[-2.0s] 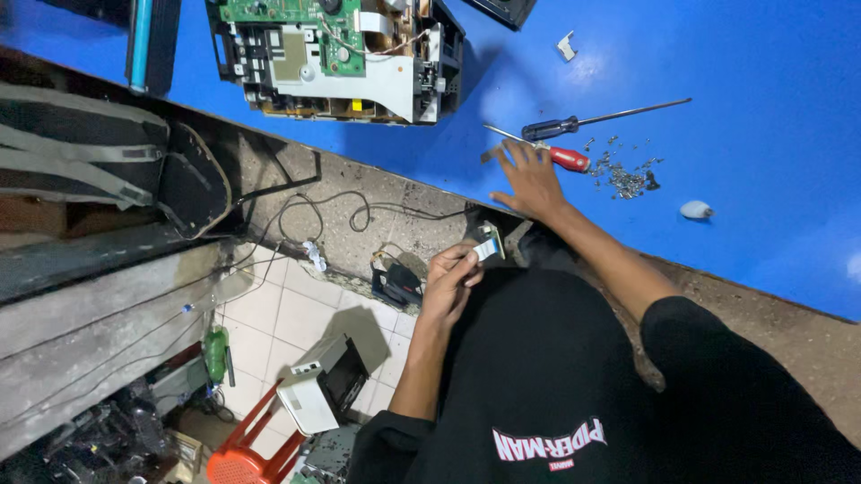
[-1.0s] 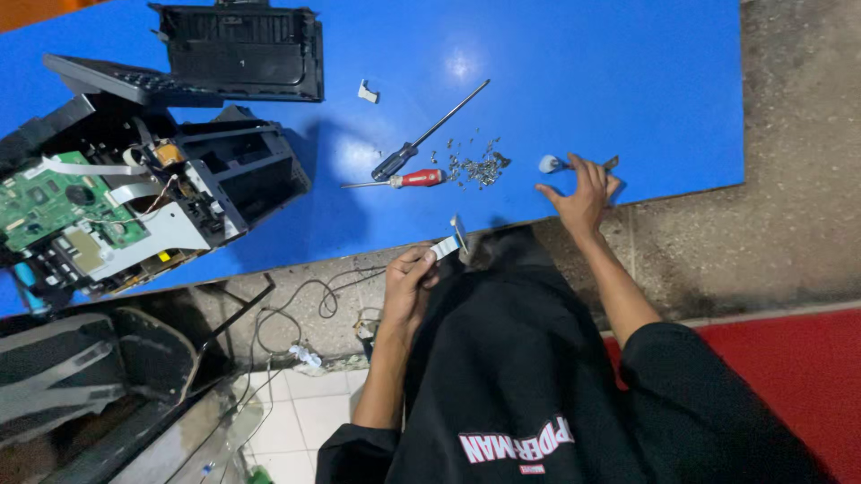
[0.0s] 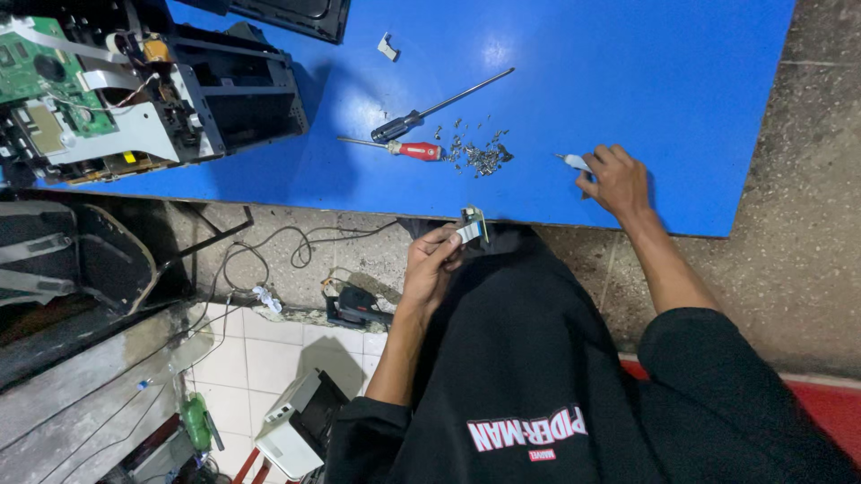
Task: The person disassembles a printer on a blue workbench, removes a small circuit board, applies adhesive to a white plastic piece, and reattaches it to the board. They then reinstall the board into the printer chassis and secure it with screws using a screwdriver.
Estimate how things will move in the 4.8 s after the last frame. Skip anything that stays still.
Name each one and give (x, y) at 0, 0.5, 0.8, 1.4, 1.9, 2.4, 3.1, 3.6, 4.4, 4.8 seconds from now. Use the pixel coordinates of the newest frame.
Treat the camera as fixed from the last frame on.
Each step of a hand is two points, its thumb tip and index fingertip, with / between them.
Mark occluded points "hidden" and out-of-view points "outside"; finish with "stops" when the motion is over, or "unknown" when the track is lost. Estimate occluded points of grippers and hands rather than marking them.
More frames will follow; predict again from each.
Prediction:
small green circuit board with white ribbon cable: (476, 227) (476, 228) (486, 226) (497, 219) (491, 214) (489, 213) (491, 204) (523, 183) stops
flat metal blade: (604, 190) (600, 191) (600, 191) (600, 207) (569, 158) (561, 159) (572, 157) (544, 197) stops
small white glue bottle: (577, 163) (614, 150) (639, 142) stops
left hand: (457, 239)/(463, 236) (456, 239)/(460, 238) (465, 235)/(469, 233) (477, 227)/(484, 228) (467, 226)/(474, 223) (468, 225)/(474, 223) (472, 214)/(478, 213) (508, 198)/(515, 196) (514, 200)/(519, 199) (516, 199)/(521, 199)
right hand: (581, 175)/(586, 162) (604, 162)/(620, 147) (586, 232)/(609, 187) (602, 214)/(605, 203) (578, 159)/(602, 145) (566, 173)/(561, 170) (583, 162)/(598, 149) (566, 197)/(581, 179) (561, 199)/(573, 188) (560, 201)/(574, 189)

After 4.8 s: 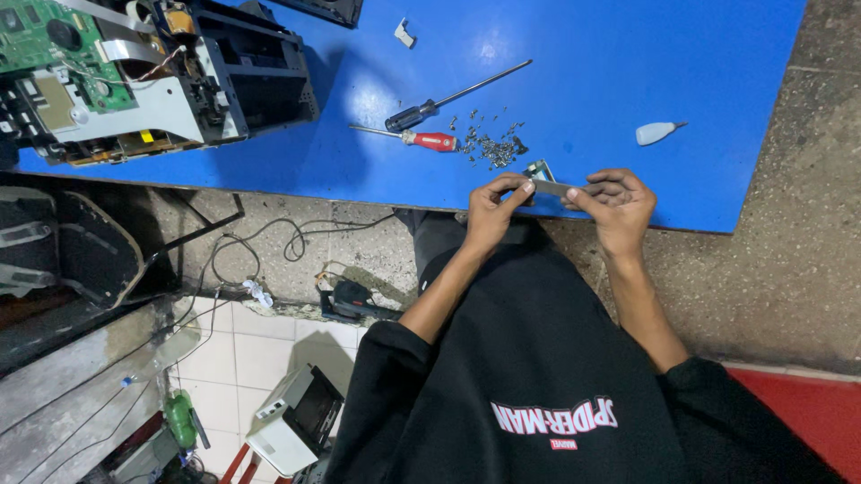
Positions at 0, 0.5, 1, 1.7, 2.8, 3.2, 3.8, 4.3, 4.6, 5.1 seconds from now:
small green circuit board with white ribbon cable: (538, 172) (534, 174) (534, 177) (529, 183) (509, 181) (503, 178) (532, 181) stops
flat metal blade: (553, 188) (552, 190) (553, 192) (593, 169) (569, 159) (573, 163) (553, 193) stops
left hand: (529, 186)/(533, 187) (530, 188)/(532, 189) (532, 188)/(534, 189) (528, 193)/(526, 194) (496, 190)/(495, 194) (498, 188)/(498, 191) (525, 194)/(529, 196) stops
right hand: (575, 188)/(589, 176) (575, 190)/(586, 175) (573, 192)/(588, 175) (606, 170)/(618, 158) (576, 174)/(571, 168) (588, 170)/(590, 162) (572, 197)/(574, 181) (567, 200)/(572, 181) stops

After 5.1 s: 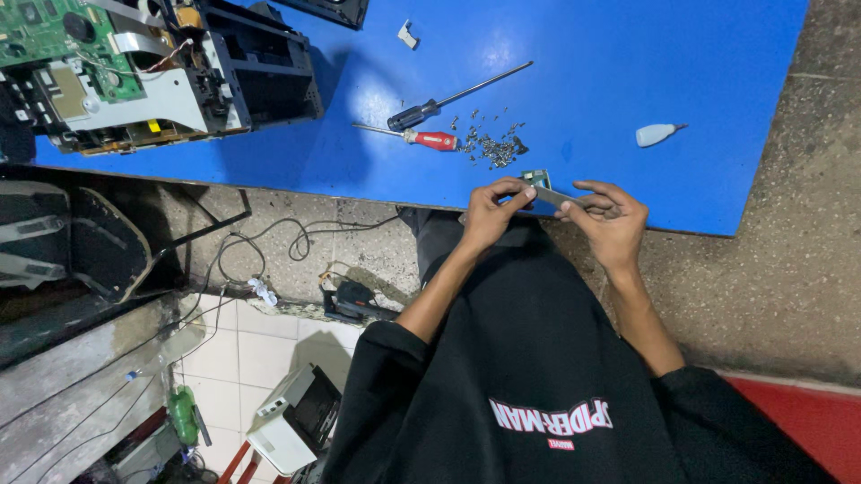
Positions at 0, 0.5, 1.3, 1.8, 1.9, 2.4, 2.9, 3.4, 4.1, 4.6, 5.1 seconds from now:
small green circuit board with white ribbon cable: (537, 180) (540, 182) (534, 194) (537, 203) (539, 203) (540, 206) (537, 210) stops
flat metal blade: (553, 198) (555, 198) (608, 151) stops
left hand: (531, 191)/(534, 193) (532, 194)/(535, 194) (524, 202)/(522, 201) (513, 201)/(510, 203) (514, 200)/(511, 202) (516, 203)/(512, 202) (517, 201)/(511, 203) (516, 201)/(510, 202) (514, 204)/(513, 198) (508, 197)/(510, 195) (506, 197)/(506, 194)
right hand: (567, 203)/(574, 181) (568, 203)/(578, 177) (536, 218)/(546, 163) (528, 220)/(535, 193) (529, 222)/(535, 193) (528, 224)/(534, 195) (529, 224)/(527, 199) (528, 223)/(526, 199) (526, 220)/(526, 195) (523, 222)/(523, 196) (518, 225)/(523, 178)

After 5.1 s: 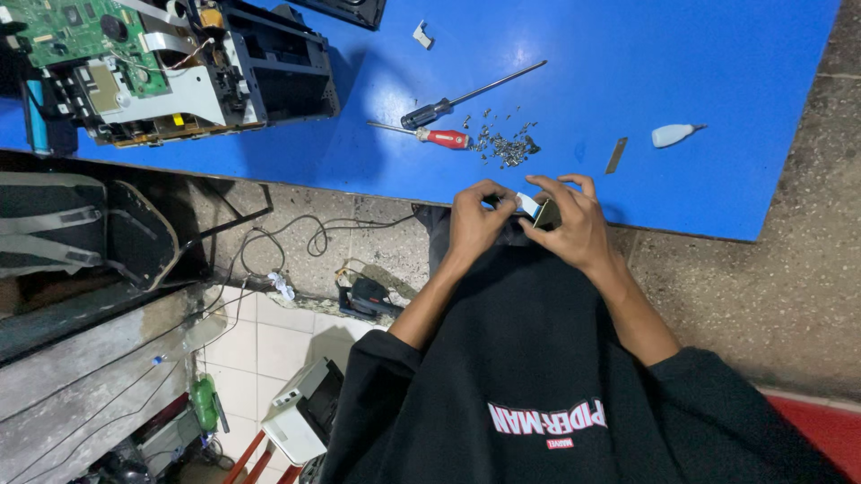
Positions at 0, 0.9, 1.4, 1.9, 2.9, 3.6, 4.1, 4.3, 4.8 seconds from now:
small green circuit board with white ribbon cable: (537, 210) (534, 209) (531, 211) (532, 210) (526, 219) (513, 216) (466, 199) (451, 202) (465, 206)
left hand: (512, 198)/(512, 195) (511, 203)/(508, 193) (512, 201)/(506, 192) (515, 203)/(508, 188) (512, 201)/(503, 186) (504, 198)/(497, 188) (453, 184)/(444, 174) (442, 182)/(436, 167) (463, 190)/(455, 153)
right hand: (523, 225)/(527, 179) (519, 225)/(526, 181) (518, 226)/(522, 201) (520, 225)/(525, 198) (529, 201)/(522, 188) (515, 196)/(514, 192) (472, 182)/(474, 176) (459, 184)/(462, 177) (473, 196)/(483, 185)

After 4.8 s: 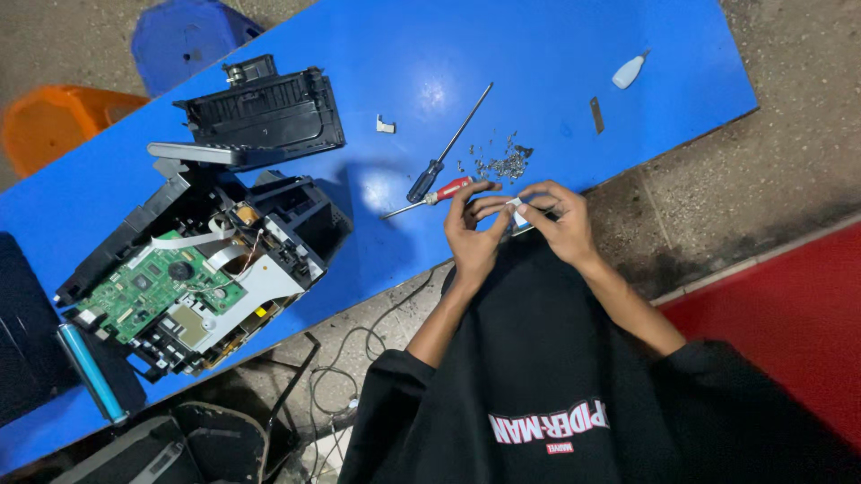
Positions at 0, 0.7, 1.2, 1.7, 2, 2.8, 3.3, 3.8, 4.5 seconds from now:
small green circuit board with white ribbon cable: (519, 219) (629, 152) (652, 170) (657, 170) (659, 174) (588, 219) (578, 223) stops
left hand: (511, 207)/(487, 183) (589, 229)/(579, 220) (673, 234)/(667, 215) (679, 242)/(675, 226) (678, 249)/(676, 233) (578, 210)/(577, 205) (579, 220)/(568, 209) (572, 219)/(565, 211) (571, 224)/(568, 218)
right hand: (520, 208)/(521, 194) (630, 209)/(637, 204) (678, 231)/(689, 230) (686, 242)/(694, 241) (688, 246)/(692, 247) (592, 208)/(588, 197) (578, 206)/(574, 195) (576, 210)/(569, 200) (581, 216)/(575, 203)

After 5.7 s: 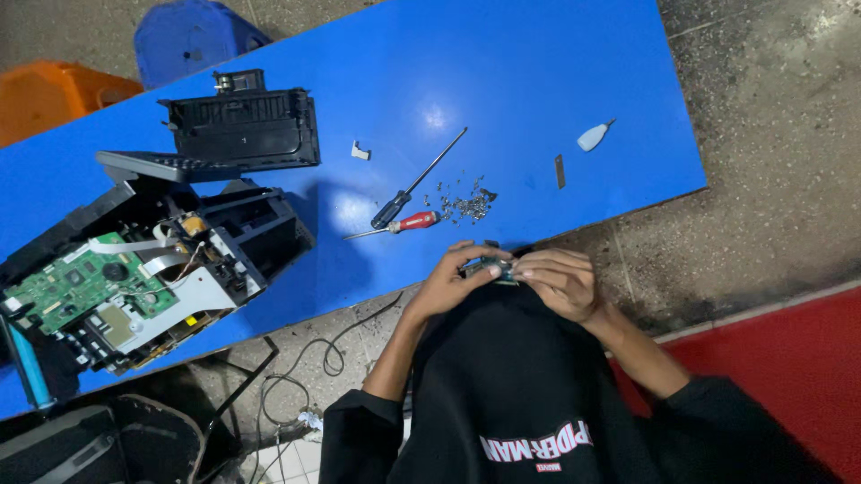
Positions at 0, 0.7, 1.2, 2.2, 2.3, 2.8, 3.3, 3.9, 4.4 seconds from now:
small green circuit board with white ribbon cable: (492, 269) (561, 258) (526, 255) (514, 249) (515, 240) (525, 245) (521, 252) stops
flat metal blade: (560, 171) (560, 171) (560, 171) (563, 166) (564, 166) (575, 190) (581, 200) (580, 216) (594, 196)
left hand: (498, 274)/(507, 263) (570, 257)/(568, 256) (539, 247)/(530, 253) (531, 245)/(523, 252) (532, 243)/(523, 250) (537, 240)/(529, 250) (535, 248)/(526, 253) stops
right hand: (516, 276)/(527, 267) (602, 203)/(604, 190) (609, 193)/(586, 175) (583, 199)/(577, 156) (580, 196)/(570, 154) (574, 223)/(579, 182) (575, 237)/(586, 194) (589, 221)/(587, 213) (595, 206)/(606, 183)

